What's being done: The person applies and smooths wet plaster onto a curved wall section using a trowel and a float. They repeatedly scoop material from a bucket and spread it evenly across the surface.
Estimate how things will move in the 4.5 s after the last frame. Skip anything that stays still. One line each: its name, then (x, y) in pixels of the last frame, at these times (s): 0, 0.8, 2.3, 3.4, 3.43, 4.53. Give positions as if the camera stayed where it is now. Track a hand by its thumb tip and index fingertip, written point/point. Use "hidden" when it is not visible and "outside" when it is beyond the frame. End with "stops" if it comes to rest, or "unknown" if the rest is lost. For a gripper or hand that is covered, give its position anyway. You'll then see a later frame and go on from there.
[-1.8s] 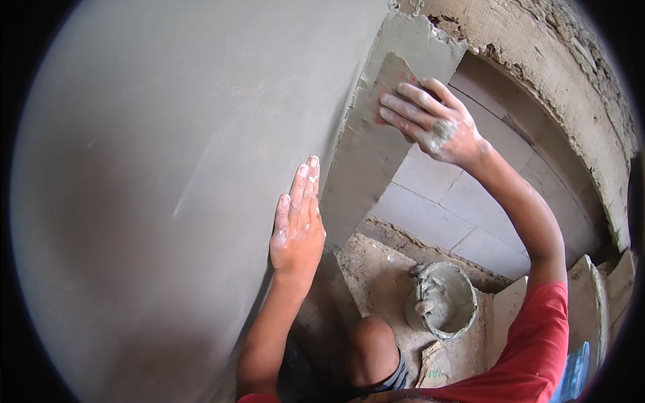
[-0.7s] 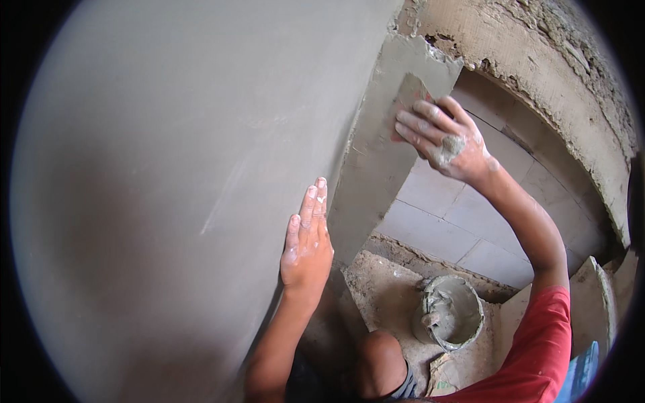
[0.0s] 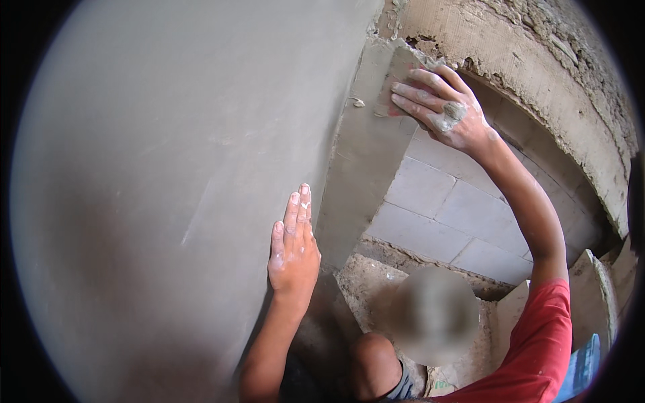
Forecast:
flat red plaster scraper: (401, 83) (374, 70) (396, 70) (371, 115) (367, 119) (402, 55)
left hand: (296, 232)/(302, 194) (327, 134)/(327, 85) stops
right hand: (414, 111)/(401, 96) (385, 91)/(371, 79) (406, 94)/(389, 79) (388, 148)/(374, 129) (385, 150)/(370, 131) (416, 75)/(399, 59)

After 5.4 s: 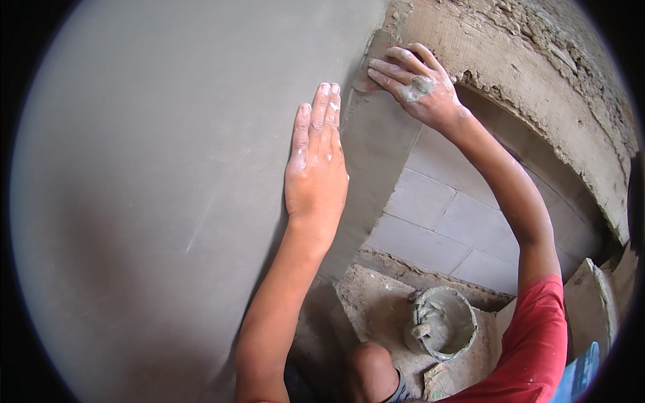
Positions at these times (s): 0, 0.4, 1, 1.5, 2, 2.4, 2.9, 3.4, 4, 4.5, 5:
flat red plaster scraper: (379, 62) (384, 64) (394, 87) (398, 113) (435, 158) (475, 263) (380, 164) (409, 183) (418, 194) (399, 217) (393, 184)
right hand: (394, 87)/(376, 73) (401, 88)/(385, 73) (405, 111)/(389, 96) (398, 139)/(388, 125) (437, 185)/(433, 175) (491, 264)/(477, 252) (395, 180)/(381, 163) (413, 202)/(401, 191) (419, 212)/(409, 199) (400, 229)/(394, 215) (401, 205)/(390, 191)

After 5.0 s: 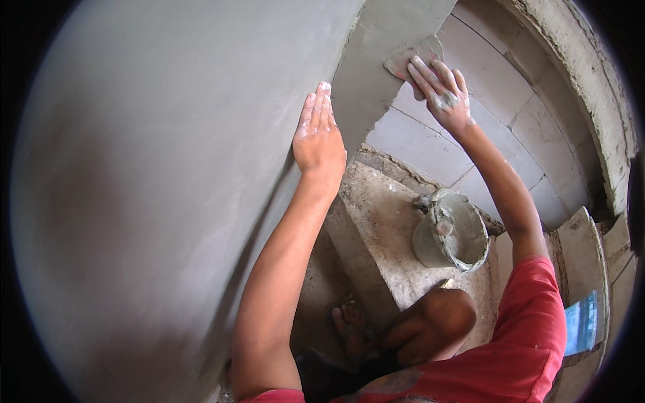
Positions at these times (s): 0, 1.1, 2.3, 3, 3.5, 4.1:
flat red plaster scraper: (414, 60) (358, 65) (461, 207) (462, 207) (450, 208) (452, 204)
left hand: (330, 131)/(324, 94) (314, 143)/(316, 112) (308, 161)/(305, 123) (309, 159)/(305, 125) stops
right hand: (419, 85)/(411, 66) (373, 86)/(354, 70) (465, 215)/(465, 215) (465, 216)/(463, 220) (453, 215)/(455, 214) (455, 212)/(453, 204)

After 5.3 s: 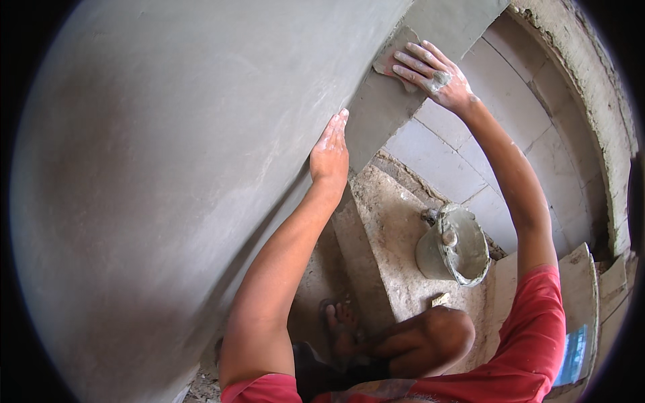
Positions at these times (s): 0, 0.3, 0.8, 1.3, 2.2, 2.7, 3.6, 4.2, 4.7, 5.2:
flat red plaster scraper: (399, 56) (403, 60) (385, 69) (382, 65) (386, 69) (387, 68) (415, 59) (397, 78) (375, 126) (371, 103)
right hand: (417, 79)/(395, 65) (432, 79)/(409, 67) (402, 91)/(384, 77) (398, 88)/(383, 74) (400, 92)/(386, 79) (405, 89)/(389, 73) (426, 81)/(413, 58) (397, 97)/(395, 72) (382, 146)/(372, 123) (389, 125)/(374, 106)

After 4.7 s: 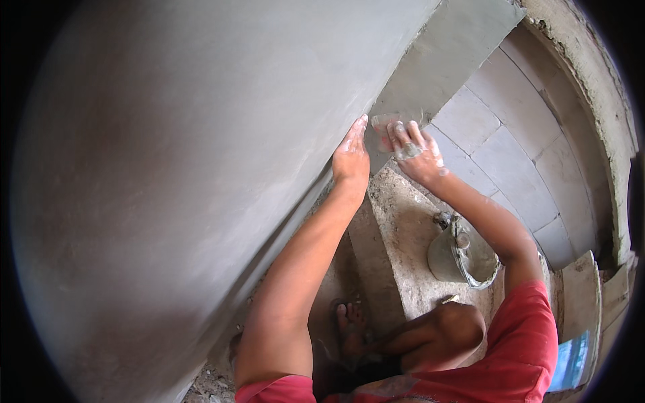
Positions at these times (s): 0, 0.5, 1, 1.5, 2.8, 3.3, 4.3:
flat red plaster scraper: (393, 128) (391, 105) (384, 104) (389, 103) (379, 116) (362, 131) (367, 139)
right hand: (399, 148)/(391, 125) (408, 127)/(394, 108) (394, 125)/(388, 108) (406, 123)/(392, 105) (395, 137)/(385, 119) (374, 151)/(362, 136) (378, 160)/(368, 143)

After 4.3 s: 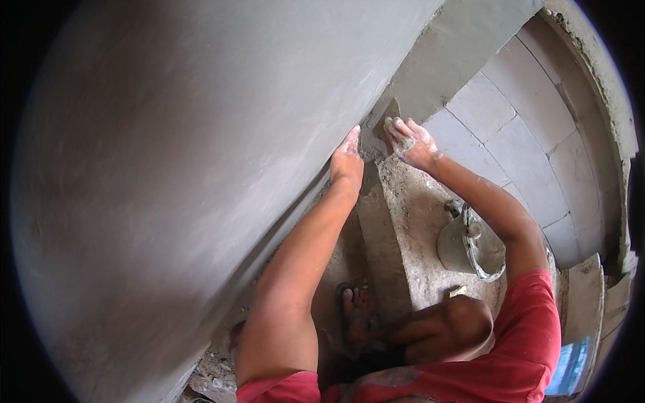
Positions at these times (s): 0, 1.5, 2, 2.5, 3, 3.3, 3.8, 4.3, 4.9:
flat red plaster scraper: (388, 121) (406, 121) (420, 123) (431, 123) (410, 123) (411, 121) (407, 125) (401, 126) (391, 135)
left hand: (348, 166)/(350, 147) (370, 159)/(369, 138) (388, 170)/(383, 143) (425, 124)/(422, 136) (397, 121)/(395, 118) (400, 118)/(397, 115) (396, 119)/(392, 117) (393, 121)/(385, 117) (386, 130)/(375, 127)
right hand: (398, 143)/(389, 125) (401, 141)/(401, 117) (428, 139)/(429, 135) (437, 148)/(438, 124) (417, 140)/(411, 156) (416, 130)/(409, 137) (469, 99)/(475, 97) (465, 98)/(471, 96) (450, 107)/(459, 104)

